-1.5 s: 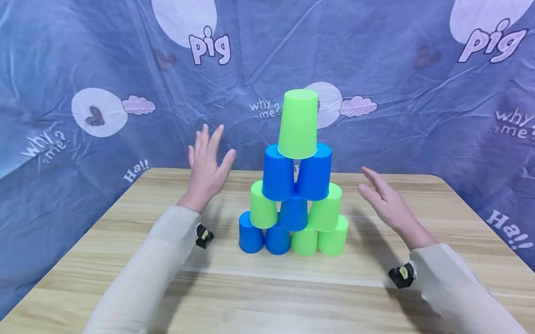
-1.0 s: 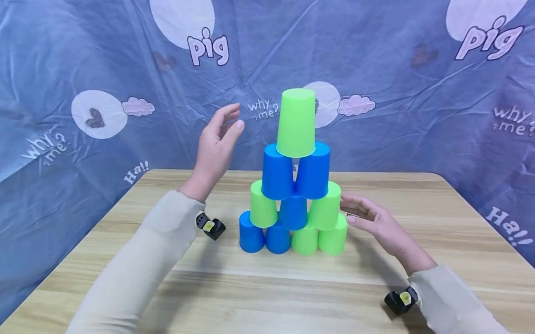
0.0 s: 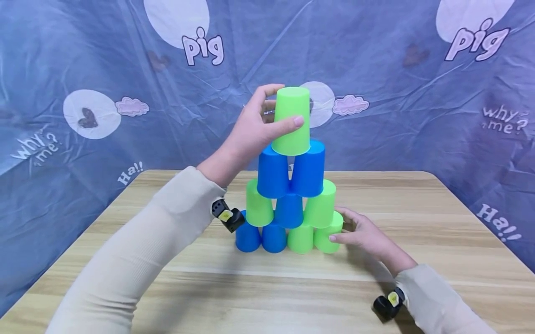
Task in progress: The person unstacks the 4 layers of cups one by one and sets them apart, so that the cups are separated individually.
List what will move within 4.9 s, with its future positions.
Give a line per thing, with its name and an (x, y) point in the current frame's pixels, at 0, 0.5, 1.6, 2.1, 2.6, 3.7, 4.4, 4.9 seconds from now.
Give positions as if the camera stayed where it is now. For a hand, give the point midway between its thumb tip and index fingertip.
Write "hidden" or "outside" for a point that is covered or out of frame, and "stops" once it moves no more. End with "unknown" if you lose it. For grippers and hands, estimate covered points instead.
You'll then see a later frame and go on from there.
green plastic cup: (292, 121) (291, 121) (255, 109) (236, 121) (213, 140) (196, 177) (186, 188) (180, 196)
left hand: (297, 100) (301, 103) (260, 91) (237, 105) (211, 127) (193, 169) (181, 183) (175, 189)

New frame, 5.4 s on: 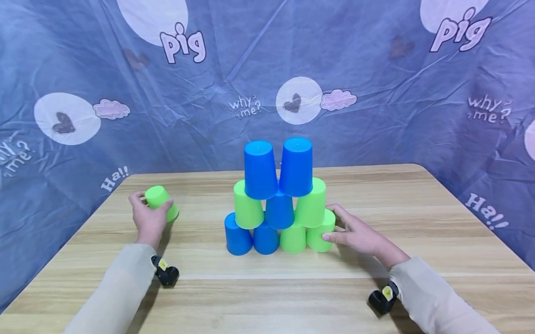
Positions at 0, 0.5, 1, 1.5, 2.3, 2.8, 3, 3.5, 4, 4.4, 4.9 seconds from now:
left hand: (158, 197) (158, 200) (157, 200) (155, 174) (192, 153) (220, 151) (233, 154) (251, 161) (258, 162) (259, 166) (260, 168)

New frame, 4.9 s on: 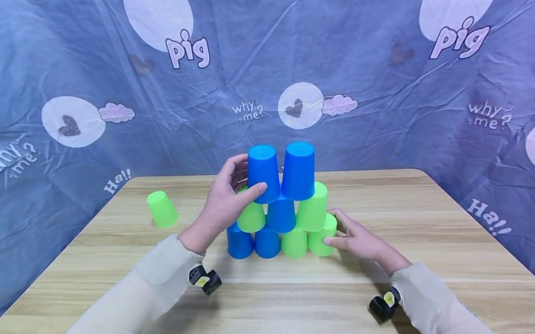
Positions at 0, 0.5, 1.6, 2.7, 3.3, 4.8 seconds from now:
blue plastic cup: (263, 173) (262, 171) (228, 163) (171, 163) (138, 167) (117, 203)
left hand: (262, 170) (259, 167) (225, 159) (165, 159) (132, 164) (111, 204)

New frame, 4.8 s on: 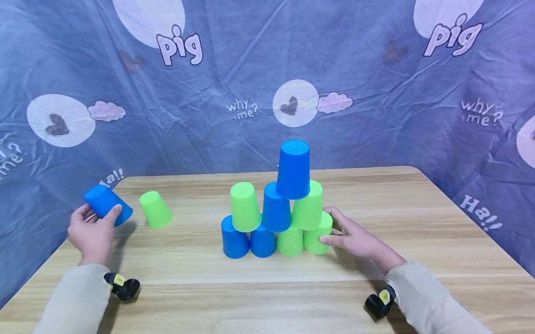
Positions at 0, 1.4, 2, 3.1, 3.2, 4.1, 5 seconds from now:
blue plastic cup: (108, 204) (124, 214) (125, 216) (123, 225) stops
left hand: (102, 205) (118, 215) (118, 217) (120, 179) (126, 173) (213, 162) (291, 160)

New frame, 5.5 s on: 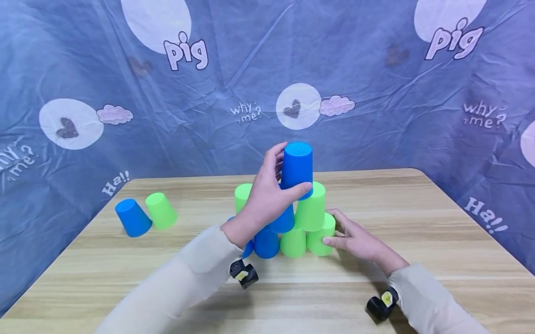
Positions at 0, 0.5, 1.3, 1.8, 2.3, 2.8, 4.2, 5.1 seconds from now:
blue plastic cup: (297, 171) (298, 171) (275, 161) (241, 151) (205, 150) (177, 157) (81, 193) (92, 229)
left hand: (302, 162) (301, 162) (276, 152) (241, 142) (201, 141) (172, 148) (69, 190) (81, 226)

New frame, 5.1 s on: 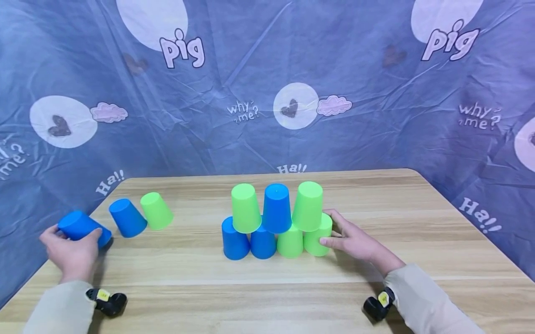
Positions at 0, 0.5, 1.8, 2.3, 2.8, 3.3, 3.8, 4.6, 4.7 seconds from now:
left hand: (73, 226) (81, 230) (110, 180) (159, 171) (205, 178) (239, 191) (248, 198) stops

